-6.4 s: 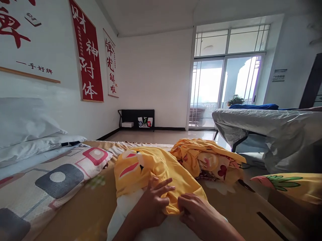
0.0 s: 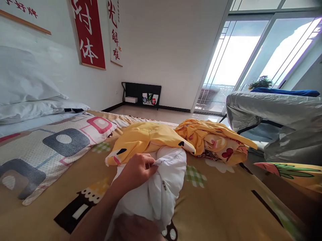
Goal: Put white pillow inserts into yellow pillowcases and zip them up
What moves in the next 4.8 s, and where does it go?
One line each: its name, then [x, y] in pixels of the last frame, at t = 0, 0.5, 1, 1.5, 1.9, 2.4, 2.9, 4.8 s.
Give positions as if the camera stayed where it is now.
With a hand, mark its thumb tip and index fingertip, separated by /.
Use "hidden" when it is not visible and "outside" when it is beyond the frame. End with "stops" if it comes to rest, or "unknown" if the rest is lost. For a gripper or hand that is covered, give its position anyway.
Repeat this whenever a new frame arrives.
white pillow insert: [153, 191] [155, 185] [156, 178] [157, 177] [160, 179] [158, 184] [155, 176] [178, 190]
yellow rabbit-print pillowcase: [148, 139] [148, 139] [148, 139] [148, 139] [148, 139] [148, 139] [148, 139] [155, 143]
left hand: [158, 166]/[154, 173] [156, 165]/[147, 171] [161, 166]/[158, 174] [155, 154]/[155, 159] [155, 150]/[152, 157] [165, 160]/[159, 159] [161, 156]/[158, 162] [142, 155]/[144, 154]
right hand: [117, 234]/[117, 232] [141, 217]/[136, 217] [167, 180]/[160, 174] [161, 178]/[163, 170] [175, 163]/[173, 154] [167, 169]/[160, 162] [150, 205]/[153, 176] [210, 198]/[198, 179]

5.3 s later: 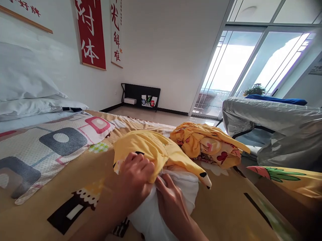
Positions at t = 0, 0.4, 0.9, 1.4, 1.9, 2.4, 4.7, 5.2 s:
white pillow insert: [158, 204] [168, 197] [182, 196] [168, 193] [157, 177] [143, 197] [155, 197] [152, 185]
yellow rabbit-print pillowcase: [153, 153] [160, 153] [164, 157] [158, 150] [149, 140] [141, 156] [146, 156] [162, 178]
left hand: [146, 170]/[149, 179] [140, 176]/[149, 178] [166, 189]/[172, 192] [154, 166]/[154, 160] [123, 147]/[124, 151] [132, 176]/[151, 168] [146, 172]/[152, 176] [167, 199]/outside
right hand: [160, 188]/[148, 175] [178, 172]/[169, 161] [191, 163]/[185, 158] [170, 173]/[170, 159] [183, 189]/[183, 168] [132, 220]/[124, 197] [175, 180]/[171, 174] [131, 203]/[135, 175]

